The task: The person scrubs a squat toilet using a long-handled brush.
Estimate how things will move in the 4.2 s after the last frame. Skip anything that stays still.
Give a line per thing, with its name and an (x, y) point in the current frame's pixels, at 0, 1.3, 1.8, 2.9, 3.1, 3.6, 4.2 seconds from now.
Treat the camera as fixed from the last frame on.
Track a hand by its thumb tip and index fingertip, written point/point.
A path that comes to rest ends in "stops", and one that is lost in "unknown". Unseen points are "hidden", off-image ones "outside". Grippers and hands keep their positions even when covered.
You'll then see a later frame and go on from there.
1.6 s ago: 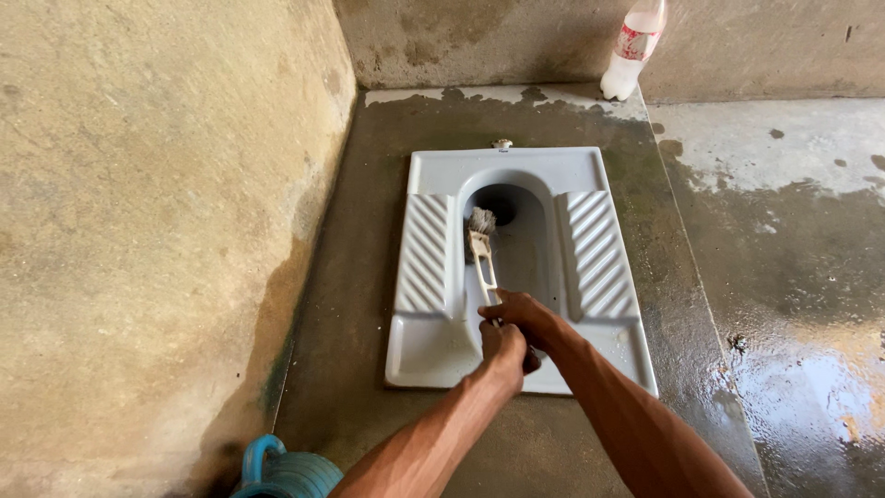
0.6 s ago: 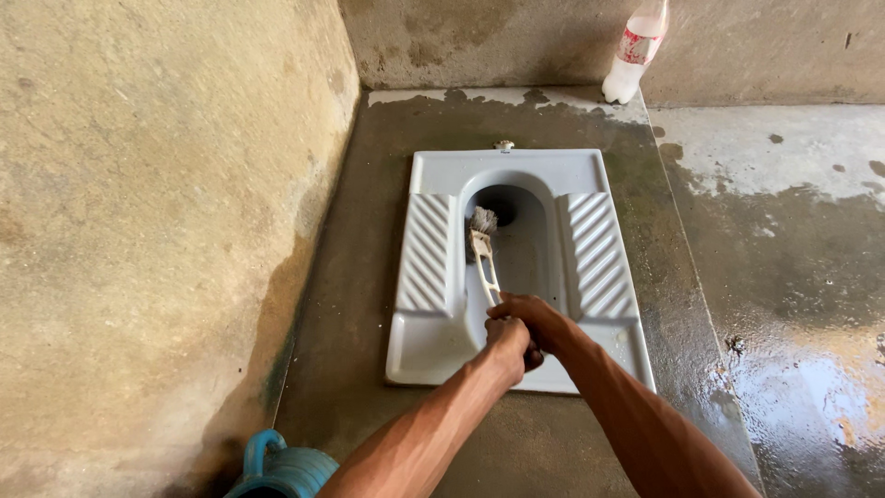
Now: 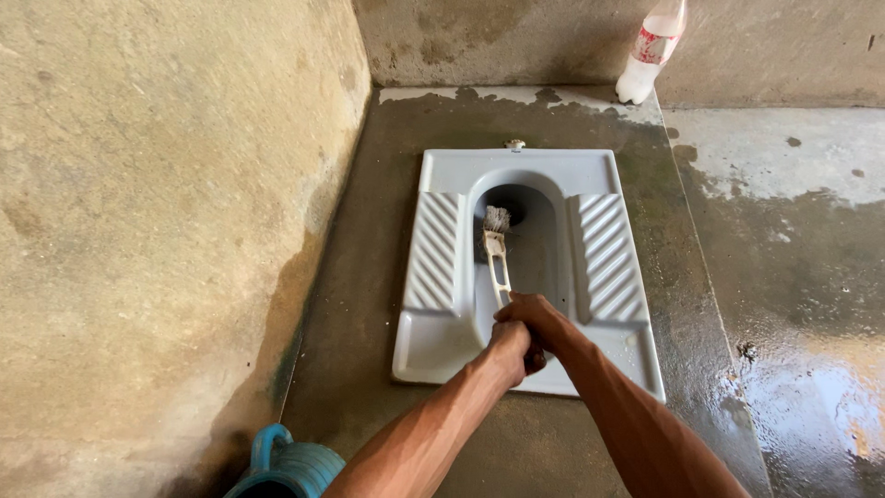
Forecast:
long-handled cream toilet brush: (499, 270) (532, 255) (539, 267) (532, 308) (519, 316) (507, 309) (502, 299)
left hand: (527, 321)/(539, 330) (533, 313)/(525, 322) (541, 346)/(550, 358) (531, 393)/(534, 414) (522, 400)/(529, 423) (540, 389)/(550, 403) (529, 382)/(545, 388)
right hand: (503, 317)/(511, 306) (519, 300)/(530, 298) (533, 331)/(553, 292) (509, 376)/(544, 342) (500, 380)/(532, 347) (513, 373)/(530, 336) (507, 365)/(516, 326)

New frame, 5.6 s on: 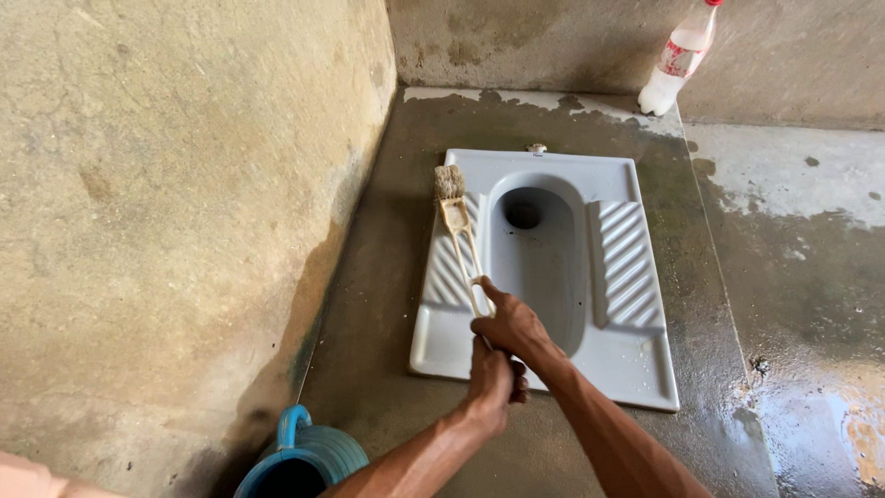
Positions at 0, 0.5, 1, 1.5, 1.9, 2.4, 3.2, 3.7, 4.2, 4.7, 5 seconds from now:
long-handled cream toilet brush: (465, 252) (467, 268) (454, 242) (474, 265) (470, 249) (479, 245) (498, 253) (488, 252) (476, 232) (487, 254) (467, 239)
left hand: (503, 341)/(513, 344) (504, 362)/(517, 359) (487, 327)/(502, 331) (514, 353)/(532, 361) (497, 332)/(521, 346) (512, 328)/(529, 336) (541, 334)/(560, 344) (534, 341)/(546, 347) (515, 311)/(524, 317) (531, 348)/(546, 353) (502, 320)/(516, 326)
right hand: (481, 326)/(489, 279) (479, 341)/(489, 294) (471, 311)/(478, 266) (488, 336)/(495, 289) (483, 320)/(490, 273) (487, 314)/(493, 270) (510, 321)/(512, 281) (501, 322)/(511, 273) (485, 298)/(497, 249) (498, 326)/(511, 272) (476, 307)/(487, 258)

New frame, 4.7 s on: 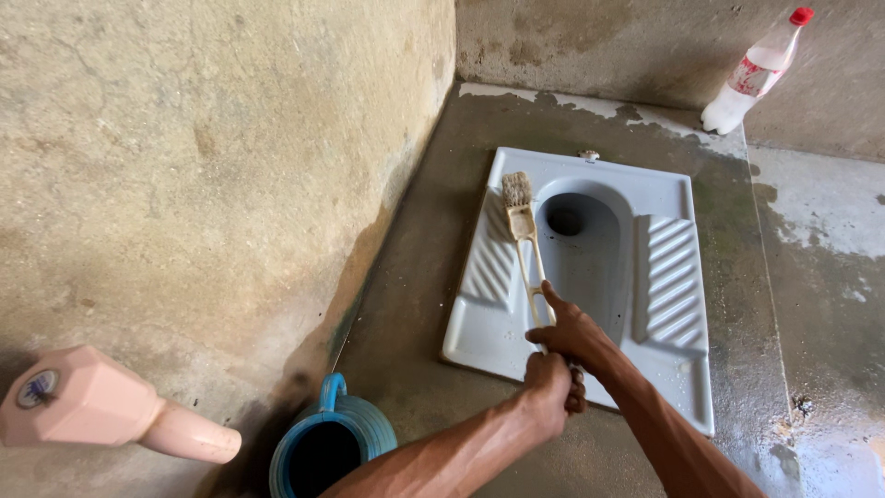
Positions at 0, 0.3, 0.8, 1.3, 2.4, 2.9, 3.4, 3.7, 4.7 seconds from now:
long-handled cream toilet brush: (530, 263) (511, 245) (524, 277) (513, 289) (511, 307) (516, 331) (481, 300) (488, 334) (495, 314)
left hand: (564, 362)/(579, 369) (537, 330)/(552, 338) (561, 380)/(578, 387) (561, 402)/(580, 407) (560, 413)/(578, 421) (563, 429)/(581, 443) (533, 405)/(550, 418) (555, 420)/(575, 432) (547, 419)/(564, 428)
right hand: (531, 335)/(550, 284) (512, 314)/(527, 267) (527, 353)/(544, 300) (524, 371)/(537, 312) (525, 398)/(537, 332) (535, 431)/(545, 356) (502, 391)/(510, 321) (518, 437)/(521, 357) (516, 408)/(523, 338)

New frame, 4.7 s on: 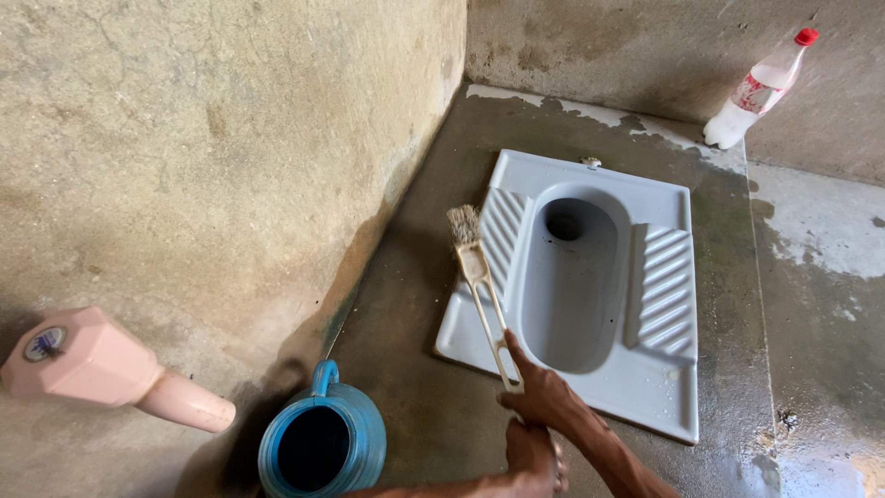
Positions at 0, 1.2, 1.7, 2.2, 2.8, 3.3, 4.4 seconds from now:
long-handled cream toilet brush: (489, 310) (519, 339) (494, 287) (522, 308) (532, 322) (508, 266) (521, 268)
left hand: (535, 415)/(552, 425) (568, 429)/(580, 437) (527, 393)/(540, 401) (561, 413)/(576, 423) (569, 418)/(586, 430) (541, 365)/(556, 376) (558, 373)/(575, 381)
right hand: (506, 402)/(516, 334) (531, 437)/(546, 367) (502, 370)/(522, 312) (532, 397)/(548, 336) (538, 410)/(555, 349) (506, 336)/(529, 291) (523, 345)/(542, 294)

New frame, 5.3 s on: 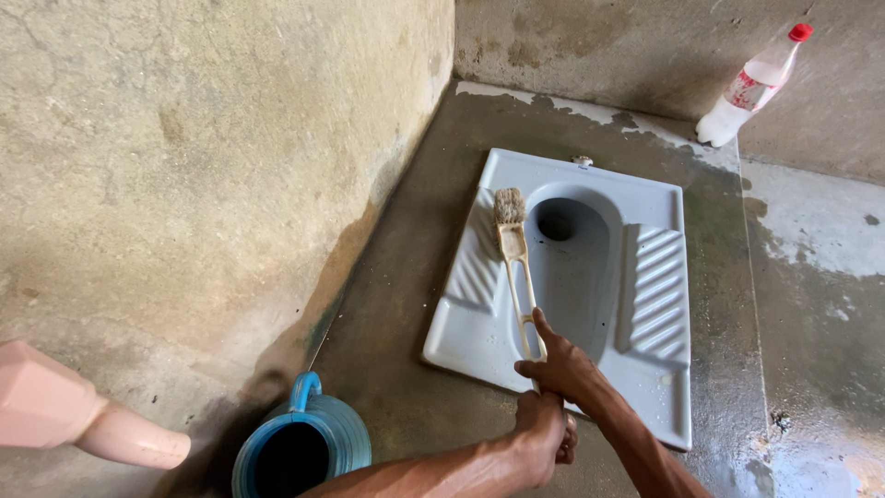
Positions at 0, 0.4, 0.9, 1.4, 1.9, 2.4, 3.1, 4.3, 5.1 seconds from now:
long-handled cream toilet brush: (521, 286) (510, 248) (528, 285) (517, 246) (532, 274) (520, 240) (522, 263) (508, 236) (511, 224)
left hand: (554, 390)/(571, 410) (539, 340)/(558, 351) (554, 392)/(570, 410) (540, 334)/(557, 349) (564, 383)/(578, 393) (539, 331)/(546, 340) (547, 358)/(557, 367) (542, 313)/(544, 327) (536, 299)/(540, 307)
right hand: (521, 365)/(544, 310) (508, 320)/(530, 274) (523, 362)/(551, 311) (511, 314)/(538, 272) (529, 351)/(553, 303) (508, 309)/(537, 264) (522, 339)/(538, 289) (521, 304)/(533, 258) (508, 287)/(527, 246)

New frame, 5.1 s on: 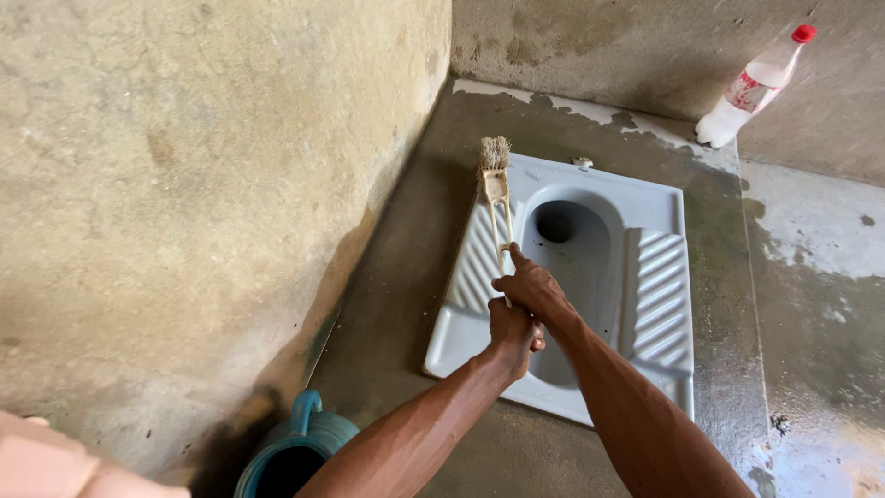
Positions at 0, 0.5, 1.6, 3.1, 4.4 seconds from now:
long-handled cream toilet brush: (501, 223) (509, 213) (501, 216) (565, 224) (577, 221)
left hand: (528, 300)/(532, 309) (528, 288)/(529, 295) (516, 295)/(517, 303) (559, 302)/(564, 293) (571, 300)/(568, 284)
right hand: (499, 287)/(517, 245) (502, 275)/(521, 235) (490, 277)/(512, 240) (543, 278)/(573, 248) (553, 275)/(580, 245)

